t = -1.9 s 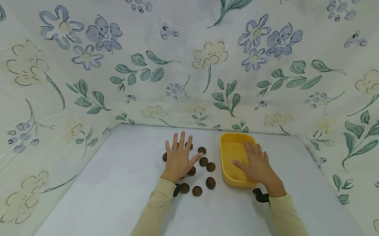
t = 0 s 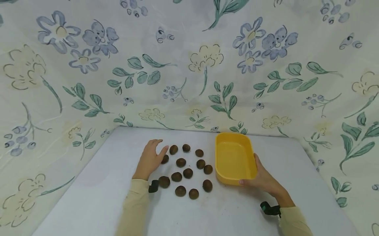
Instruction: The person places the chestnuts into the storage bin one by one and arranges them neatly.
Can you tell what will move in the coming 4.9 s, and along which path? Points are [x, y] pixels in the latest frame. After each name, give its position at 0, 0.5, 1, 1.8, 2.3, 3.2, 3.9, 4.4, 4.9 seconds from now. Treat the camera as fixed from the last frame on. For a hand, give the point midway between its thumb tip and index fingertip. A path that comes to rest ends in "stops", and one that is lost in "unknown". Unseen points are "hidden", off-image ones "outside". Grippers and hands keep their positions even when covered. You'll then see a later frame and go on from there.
brown chestnut: [165, 159] [165, 159] [165, 159] [164, 159] [167, 154] [199, 154] [224, 159] [235, 164] [239, 163]
left hand: [156, 143] [151, 151] [153, 157] [155, 159] [158, 154] [189, 154] [212, 158] [224, 163] [228, 163]

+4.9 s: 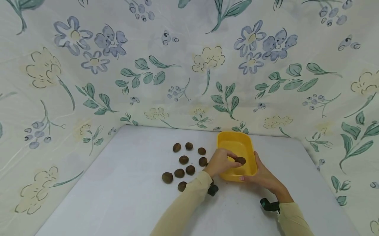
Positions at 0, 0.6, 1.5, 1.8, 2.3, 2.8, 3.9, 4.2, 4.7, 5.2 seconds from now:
brown chestnut: [240, 161] [244, 167] [244, 172] stops
left hand: [229, 161] [233, 167] [232, 172] [233, 167] [216, 154] [179, 150] [158, 171] stops

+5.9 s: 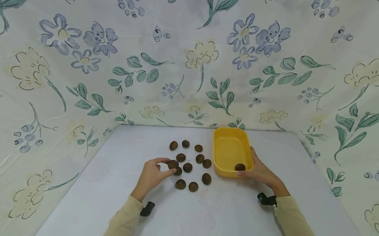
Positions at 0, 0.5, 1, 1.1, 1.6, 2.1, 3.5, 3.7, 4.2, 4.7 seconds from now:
brown chestnut: [173, 165] [185, 160] [198, 157] [200, 157] [212, 158] [219, 158] [227, 163] [227, 164] stops
left hand: [164, 165] [176, 161] [188, 157] [190, 157] [201, 157] [209, 157] [217, 161] stops

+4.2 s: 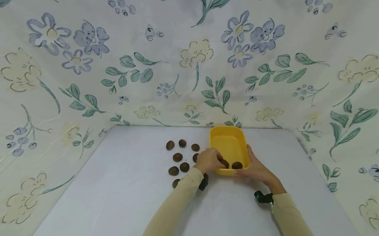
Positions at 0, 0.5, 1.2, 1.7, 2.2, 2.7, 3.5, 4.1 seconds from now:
left hand: [214, 163] [214, 163] [215, 162] [204, 148] [170, 149] [160, 161] [164, 170] [163, 170]

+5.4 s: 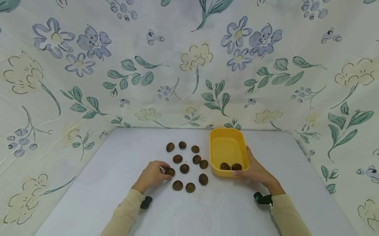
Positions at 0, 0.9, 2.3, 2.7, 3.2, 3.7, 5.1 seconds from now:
brown chestnut: [170, 172] [183, 164] [212, 157] [215, 158] [217, 160] [219, 164] [220, 167]
left hand: [162, 172] [175, 163] [202, 156] [206, 157] [208, 160] [208, 163] [211, 160]

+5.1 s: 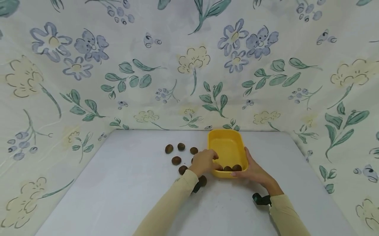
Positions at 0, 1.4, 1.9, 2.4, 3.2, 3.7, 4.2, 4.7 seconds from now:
brown chestnut: [176, 161] [176, 161] [176, 161] [176, 160] [176, 156] [180, 152] [189, 152] [203, 153]
left hand: [210, 161] [166, 149] [166, 154] [168, 158] [167, 156] [172, 152] [181, 151] [194, 151]

